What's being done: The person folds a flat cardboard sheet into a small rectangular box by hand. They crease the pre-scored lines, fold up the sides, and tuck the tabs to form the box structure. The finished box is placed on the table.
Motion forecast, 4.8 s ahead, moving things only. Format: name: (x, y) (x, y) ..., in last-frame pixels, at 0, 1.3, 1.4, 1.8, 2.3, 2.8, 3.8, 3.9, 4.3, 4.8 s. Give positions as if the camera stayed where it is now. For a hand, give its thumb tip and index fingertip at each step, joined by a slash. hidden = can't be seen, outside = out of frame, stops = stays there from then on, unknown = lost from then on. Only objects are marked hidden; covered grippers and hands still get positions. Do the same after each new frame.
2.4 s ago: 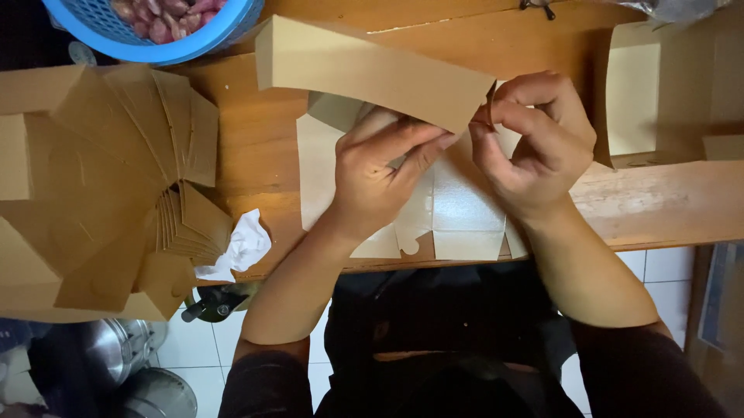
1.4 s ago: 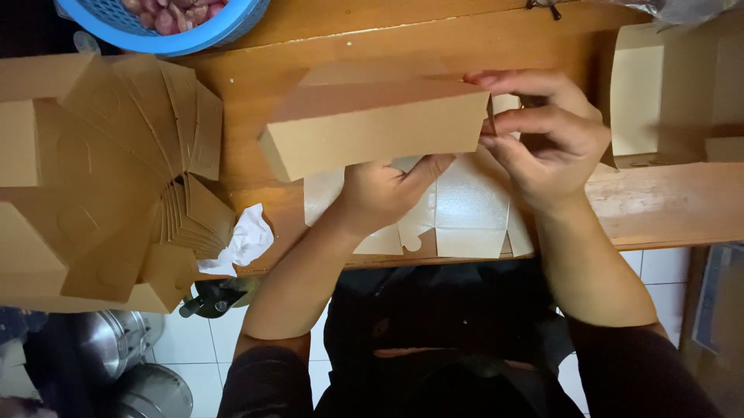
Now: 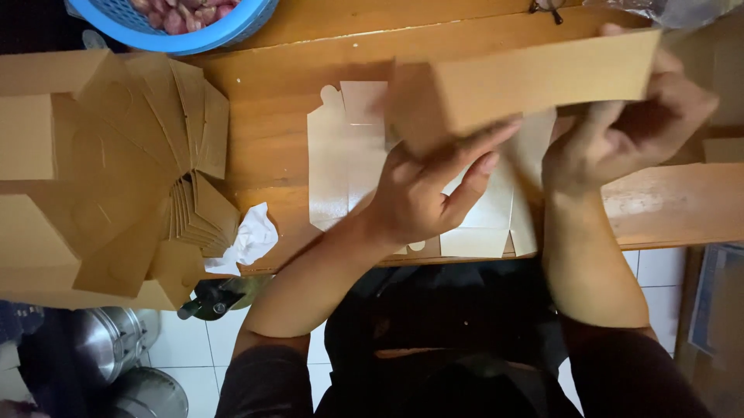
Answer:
brown cardboard food box: (511, 104) (473, 85) (462, 74) (466, 58) (476, 68) (489, 79) (488, 71) (487, 70) (504, 70) (519, 76)
left hand: (484, 154)/(507, 126) (386, 118)/(389, 74) (391, 124)/(390, 77) (421, 116)/(409, 102) (413, 115)/(414, 92) (398, 115)/(404, 102) (428, 112)/(423, 101) (433, 115)/(419, 104) (433, 120)/(421, 110) (439, 119)/(427, 114)
right hand: (622, 73)/(641, 92) (471, 165)/(470, 115) (439, 103)/(452, 115) (449, 94)/(439, 91) (448, 112)/(464, 104) (435, 130)/(459, 121) (438, 119)/(460, 107) (446, 114)/(475, 96) (462, 121)/(473, 110) (467, 114)/(474, 105)

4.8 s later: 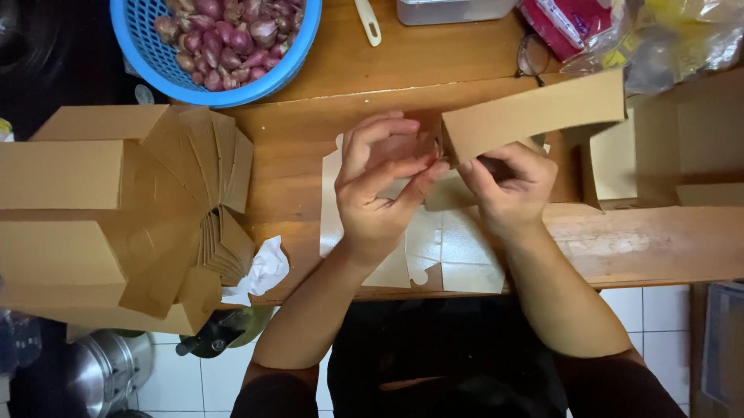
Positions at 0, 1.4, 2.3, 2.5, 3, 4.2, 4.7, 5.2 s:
brown cardboard food box: (511, 130) (478, 145) (481, 143) (481, 143) (476, 143) (464, 150) (443, 173) (443, 170)
left hand: (444, 164)/(434, 159) (453, 175)/(435, 148) (439, 170)/(415, 163) (439, 169)/(422, 170) (447, 175)/(417, 171) (397, 151)/(399, 106) (358, 136)/(344, 89) (370, 140)/(359, 89)
right hand: (468, 159)/(473, 152) (446, 178)/(442, 174) (447, 171)/(464, 169) (447, 173)/(456, 163) (447, 175)/(453, 160) (452, 153)/(448, 148) (491, 106)/(508, 66) (504, 102)/(507, 67)

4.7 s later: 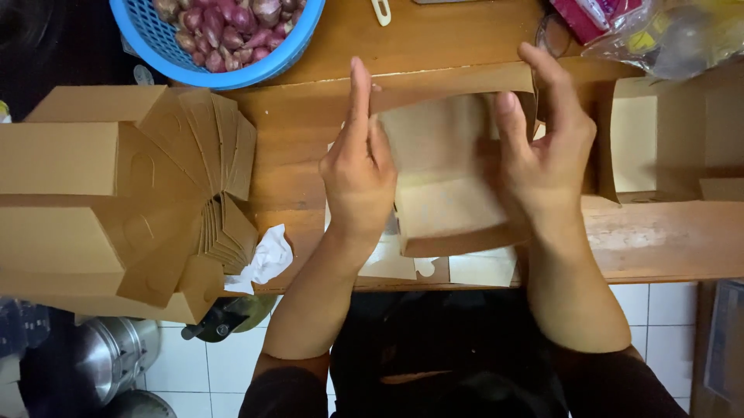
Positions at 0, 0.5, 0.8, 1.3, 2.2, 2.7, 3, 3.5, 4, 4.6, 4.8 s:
brown cardboard food box: (453, 163) (454, 160) (436, 178) (465, 219) (466, 224) (462, 220) (462, 222) (462, 223) (459, 223) (459, 230) (458, 233)
left hand: (364, 122)/(351, 72) (377, 127)/(366, 72) (375, 118)/(367, 79) (411, 176)/(408, 146) (410, 193)/(403, 166) (415, 190)/(413, 160) (403, 197)/(410, 163) (415, 203)/(420, 175) (411, 204)/(415, 167) (419, 197)/(426, 150) (426, 191)/(431, 145)
right hand: (508, 92)/(528, 48) (522, 87)/(526, 49) (487, 121)/(504, 71) (519, 168)/(529, 163) (519, 171)/(516, 170) (497, 177)/(500, 173) (505, 178)/(501, 171) (487, 187)/(491, 169) (488, 189)/(488, 159) (482, 186)/(474, 154) (474, 179)/(467, 147)

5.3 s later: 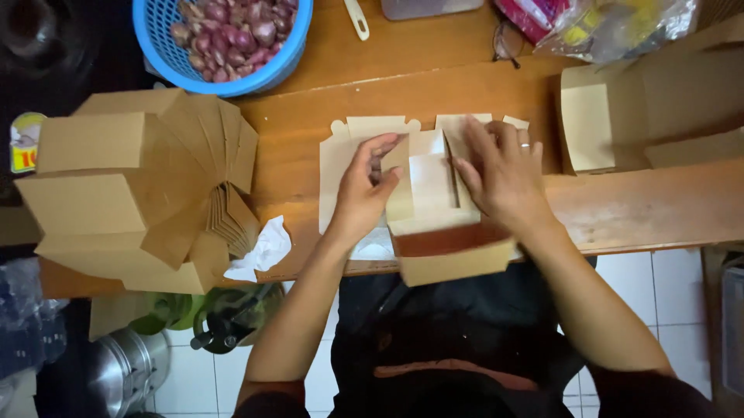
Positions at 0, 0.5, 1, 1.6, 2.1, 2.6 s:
brown cardboard food box: (444, 209) (448, 185) (483, 161) outside (679, 97) (678, 101)
left hand: (399, 172)/(392, 135) (398, 196)/(392, 171) (404, 171)/(388, 160) (593, 63)/(588, 61) (589, 73)/(597, 56) (604, 71)/(619, 51)
right hand: (458, 163)/(469, 122) (495, 180)/(488, 177) (506, 200)/(515, 209) outside/(739, 192) (688, 141)/(704, 157) (669, 146)/(722, 151)

